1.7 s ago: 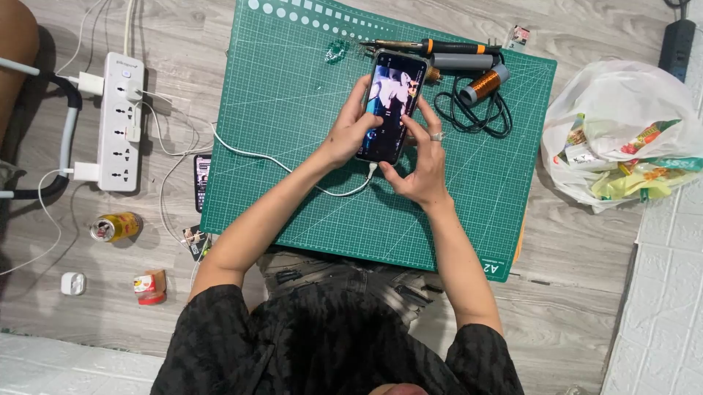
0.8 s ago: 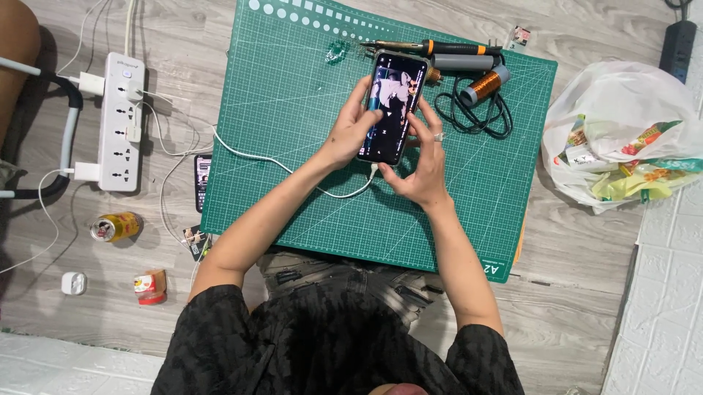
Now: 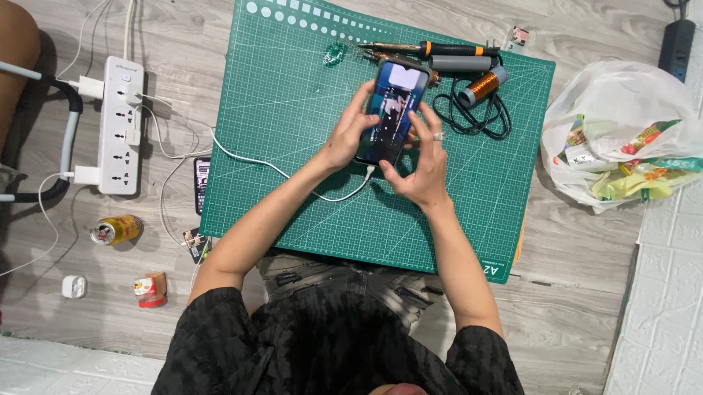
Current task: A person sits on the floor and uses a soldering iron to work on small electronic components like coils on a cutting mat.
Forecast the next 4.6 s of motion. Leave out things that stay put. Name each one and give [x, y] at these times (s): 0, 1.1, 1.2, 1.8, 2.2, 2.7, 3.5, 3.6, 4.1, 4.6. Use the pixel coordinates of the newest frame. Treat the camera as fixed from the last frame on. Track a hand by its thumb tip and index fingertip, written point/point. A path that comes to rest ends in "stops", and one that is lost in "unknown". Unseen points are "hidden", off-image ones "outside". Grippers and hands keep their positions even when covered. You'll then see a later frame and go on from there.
left hand: [375, 112]/[386, 79] [355, 117]/[366, 88] [359, 129]/[371, 83] [382, 136]/[376, 78] [369, 131]/[379, 84] [380, 135]/[378, 84] [368, 134]/[380, 86] [367, 134]/[378, 85] [367, 143]/[379, 89] [369, 143]/[380, 89]
right hand: [377, 158]/[410, 109] [370, 168]/[412, 108] [375, 162]/[418, 107] [383, 159]/[423, 116] [384, 160]/[424, 119] [382, 163]/[421, 122] [380, 165]/[416, 123] [381, 165]/[407, 130] [388, 167]/[397, 142] [388, 168]/[410, 125]

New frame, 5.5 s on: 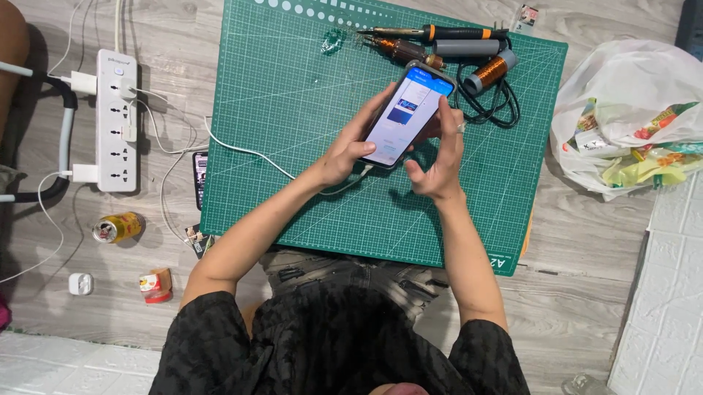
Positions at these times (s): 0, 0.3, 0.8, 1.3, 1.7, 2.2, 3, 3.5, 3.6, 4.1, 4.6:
smartphone with blue call screen: [404, 115] [406, 117] [398, 109] [389, 91] [381, 80] [273, 53] [55, 150] [57, 145] [62, 144] [52, 153] [50, 161]
left hand: [376, 148]/[397, 87] [380, 155]/[399, 94] [359, 124]/[380, 77] [356, 149]/[363, 64] [353, 139]/[354, 52] [240, 113]/[220, 35] [40, 221]/outside [54, 213]/outside [67, 206]/outside [41, 229]/outside [47, 239]/outside
right hand: [405, 164]/[444, 94] [402, 156]/[438, 89] [401, 164]/[449, 98] [407, 153]/[439, 105] [403, 144]/[430, 98] [395, 148]/[416, 103] [375, 158]/[373, 126] [368, 153]/[365, 126] stops

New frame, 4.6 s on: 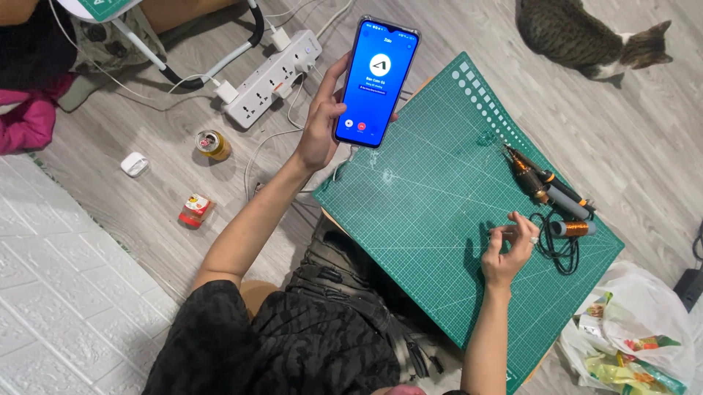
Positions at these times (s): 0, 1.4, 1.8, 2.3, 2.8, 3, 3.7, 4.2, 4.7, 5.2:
smartphone with blue call screen: [376, 83] [276, 174] [265, 188] [266, 199] [262, 190] [256, 176] stops
left hand: [349, 112]/[357, 51] [226, 190]/[250, 177] [231, 188]/[246, 185] [243, 188]/[245, 190] [251, 172]/[238, 166] [303, 191]/[307, 164] [308, 223]/[317, 172] [432, 204]/[448, 166] [463, 205]/[474, 178] [462, 203]/[480, 174]
right hand: [499, 230]/[514, 212] [461, 340]/[469, 323] [453, 347]/[463, 327] [443, 338]/[438, 302] [433, 348]/[427, 303] [414, 353]/[412, 311] [481, 360]/[465, 322] [580, 303]/[577, 316] [587, 304]/[582, 310] [588, 298]/[581, 311]

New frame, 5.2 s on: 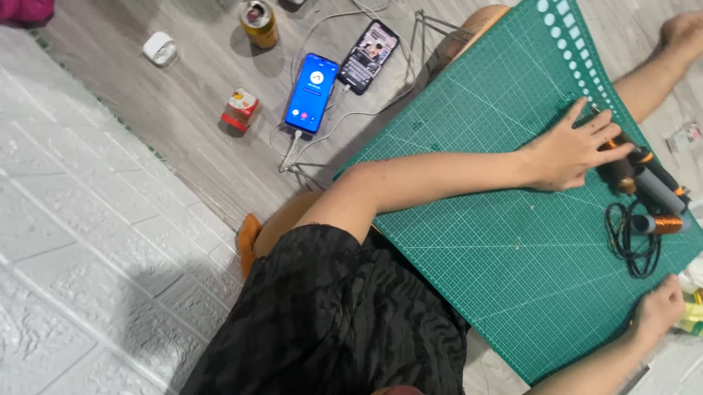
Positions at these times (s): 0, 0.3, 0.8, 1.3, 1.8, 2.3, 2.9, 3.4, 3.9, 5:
left hand: [580, 173]/[630, 144] [577, 176]/[618, 151] [579, 181]/[616, 154] [577, 182]/[612, 154] [582, 190]/[618, 154] [598, 207]/[621, 183] [592, 208]/[620, 182] [588, 209]/[617, 182] [587, 202]/[621, 168] [577, 204]/[606, 177]
right hand: [675, 278]/[658, 287] [670, 288]/[652, 293] [665, 289]/[653, 286] [663, 289]/[651, 283] [660, 289]/[649, 284] [656, 290]/[642, 285] [659, 290]/[646, 285] [658, 295]/[653, 293] [667, 282]/[653, 288] [651, 284]/[638, 285]

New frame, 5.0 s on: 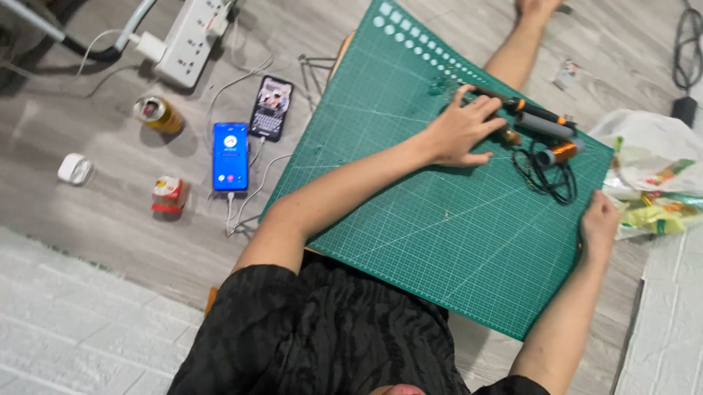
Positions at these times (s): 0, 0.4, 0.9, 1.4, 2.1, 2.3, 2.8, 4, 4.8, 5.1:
right hand: [598, 195]/[591, 200] [596, 196]/[589, 196] [597, 196]/[588, 196] [593, 192]/[583, 195] [596, 196]/[589, 194] [596, 195]/[590, 194] [596, 196]/[591, 196] [596, 194]/[591, 194] [593, 194]/[586, 192] [627, 189]/[625, 191]

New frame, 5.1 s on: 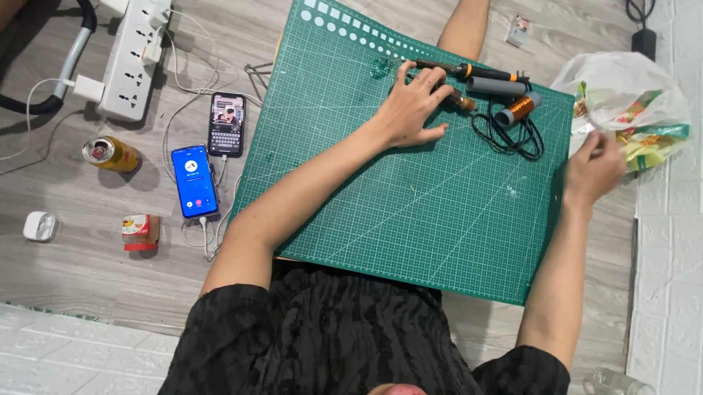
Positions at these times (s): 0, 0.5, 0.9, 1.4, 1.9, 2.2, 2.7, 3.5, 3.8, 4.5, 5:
left hand: [446, 123]/[448, 91] [445, 128]/[454, 89] [445, 128]/[454, 89] [446, 127]/[455, 90] [445, 123]/[455, 96] [445, 114]/[456, 95] [444, 110]/[466, 99] [441, 105]/[465, 94] [438, 101]/[460, 84] [438, 104]/[461, 83] [440, 109]/[460, 83]
right hand: [595, 135]/[594, 138] [483, 124]/[508, 94] [474, 129]/[484, 109] [485, 127]/[491, 111] [477, 131]/[478, 112] [476, 132]/[481, 113] [475, 133]/[479, 112] [476, 132]/[480, 115] [477, 132]/[480, 114] [480, 130]/[489, 103] [482, 131]/[492, 108]

